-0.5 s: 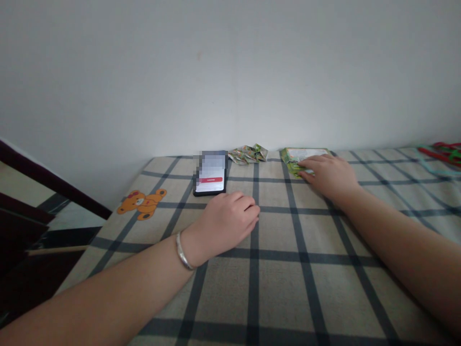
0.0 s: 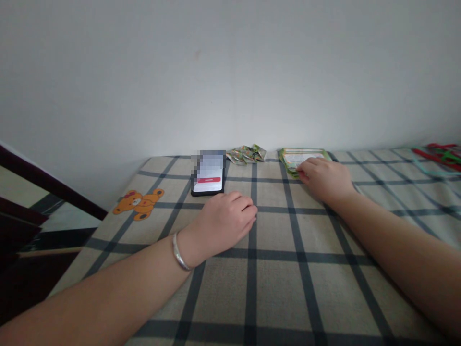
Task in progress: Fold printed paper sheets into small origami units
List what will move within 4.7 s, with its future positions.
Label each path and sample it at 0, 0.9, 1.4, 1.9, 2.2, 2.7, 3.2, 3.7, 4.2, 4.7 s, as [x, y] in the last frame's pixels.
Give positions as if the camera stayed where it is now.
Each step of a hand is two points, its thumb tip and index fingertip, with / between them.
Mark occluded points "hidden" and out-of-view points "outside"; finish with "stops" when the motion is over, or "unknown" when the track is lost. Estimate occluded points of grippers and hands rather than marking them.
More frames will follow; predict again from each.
green printed flyer with orange-patterned back: [305, 160] [272, 197] [270, 189] [269, 192] [267, 193] [264, 202] [261, 215] [265, 224] [271, 218] [272, 218]
left hand: [253, 218]/[252, 217] [251, 216]/[254, 207] [252, 216]/[257, 208] [250, 215]/[257, 205] [251, 215]/[252, 212] [257, 220]/[258, 215] [249, 212]/[253, 199] [261, 219]/[259, 209] [263, 223]/[262, 212] [264, 225]/[265, 212]
right hand: [301, 171]/[302, 171] [280, 220]/[273, 222] [285, 206]/[275, 205] [284, 210]/[279, 215] [279, 219]/[282, 217] [278, 224]/[274, 225] [280, 232]/[275, 237] [277, 225]/[274, 228] [273, 208]/[275, 209] [274, 206]/[276, 207]

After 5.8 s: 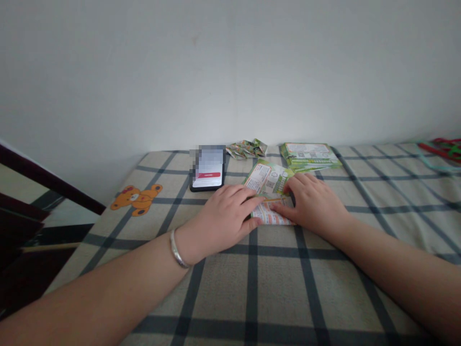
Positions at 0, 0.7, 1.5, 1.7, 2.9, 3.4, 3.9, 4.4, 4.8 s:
green printed flyer with orange-patterned back: [271, 212] [271, 215] [270, 217] [270, 218] [268, 212] [270, 207] [267, 204] stops
left hand: [264, 220]/[265, 202] [260, 216]/[262, 195] [259, 218]/[252, 199] [257, 219]/[250, 202] [251, 201]/[253, 191] [252, 197]/[253, 191] [248, 193]/[251, 187] [251, 194]/[250, 185] [248, 191]/[250, 187]
right hand: [272, 204]/[288, 195] [271, 206]/[284, 201] [270, 212]/[273, 196] [270, 218]/[270, 199] [275, 204]/[273, 196] [277, 195]/[280, 187] [280, 194]/[280, 187] stops

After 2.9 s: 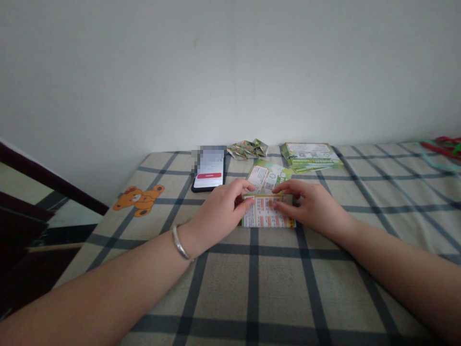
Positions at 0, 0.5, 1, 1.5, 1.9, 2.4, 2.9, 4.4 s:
green printed flyer with orange-patterned back: [268, 211] [270, 206] [268, 203] [270, 201] [269, 200] [269, 200] [267, 203] [266, 205]
left hand: [251, 200]/[254, 190] [252, 196]/[254, 191] [249, 193]/[251, 187] [251, 194]/[251, 185] [248, 190]/[250, 186] [247, 189]/[251, 186] [246, 193]/[251, 191] [251, 206]/[257, 206]
right hand: [275, 204]/[274, 195] [277, 195]/[280, 186] [280, 193]/[280, 186] [282, 190]/[283, 182] [280, 190]/[283, 184] [279, 191]/[282, 183] [279, 192]/[278, 188] [276, 196]/[275, 195]

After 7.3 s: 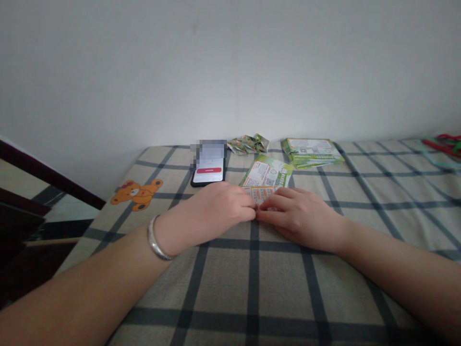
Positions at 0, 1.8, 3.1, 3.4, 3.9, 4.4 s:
left hand: [249, 219]/[248, 222] [240, 211]/[247, 222] [232, 214]/[237, 223] [242, 219]/[241, 216] [248, 215]/[245, 214] [256, 215]/[250, 213]

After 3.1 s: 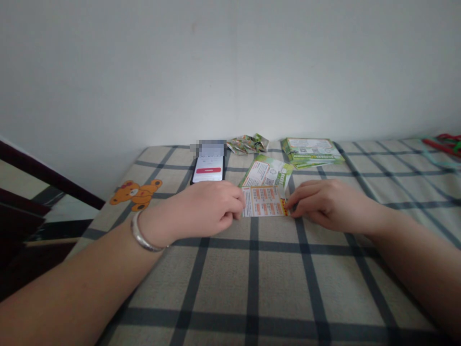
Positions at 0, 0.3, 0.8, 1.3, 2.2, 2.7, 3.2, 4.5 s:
green printed flyer with orange-patterned back: [264, 202] [264, 202] [264, 201] [267, 198] [269, 207] [272, 202] stops
left hand: [231, 213]/[236, 222] [241, 218]/[240, 215] [247, 214]/[244, 213] [255, 214]/[249, 212] [254, 214]/[254, 213] [259, 221]/[267, 218] [257, 223]/[268, 221] [247, 210]/[264, 213]
right hand: [307, 210]/[293, 222] [297, 211]/[287, 212] [291, 214]/[279, 208] [289, 209]/[290, 209] [294, 220]/[278, 221] [295, 221]/[283, 221] [295, 224]/[282, 225] [286, 211]/[273, 208]

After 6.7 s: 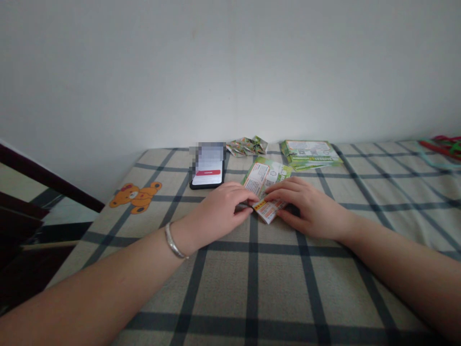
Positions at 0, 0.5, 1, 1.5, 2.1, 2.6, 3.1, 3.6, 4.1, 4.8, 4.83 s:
left hand: [250, 209]/[258, 204] [256, 209]/[262, 205] [256, 207]/[264, 201] [253, 203]/[265, 195] [256, 204]/[263, 193] [254, 200]/[256, 193] [255, 198]/[255, 194] [256, 199]/[255, 194] [255, 196]/[252, 194] [249, 198]/[251, 198] [249, 198]/[250, 199]
right hand: [278, 211]/[265, 204] [282, 213]/[266, 203] [276, 213]/[266, 201] [275, 203]/[270, 186] [275, 204]/[277, 207] [274, 206]/[270, 197] [274, 200]/[275, 199] [275, 199]/[273, 195] [276, 198]/[276, 193] [274, 202]/[276, 201] [274, 203]/[276, 201]

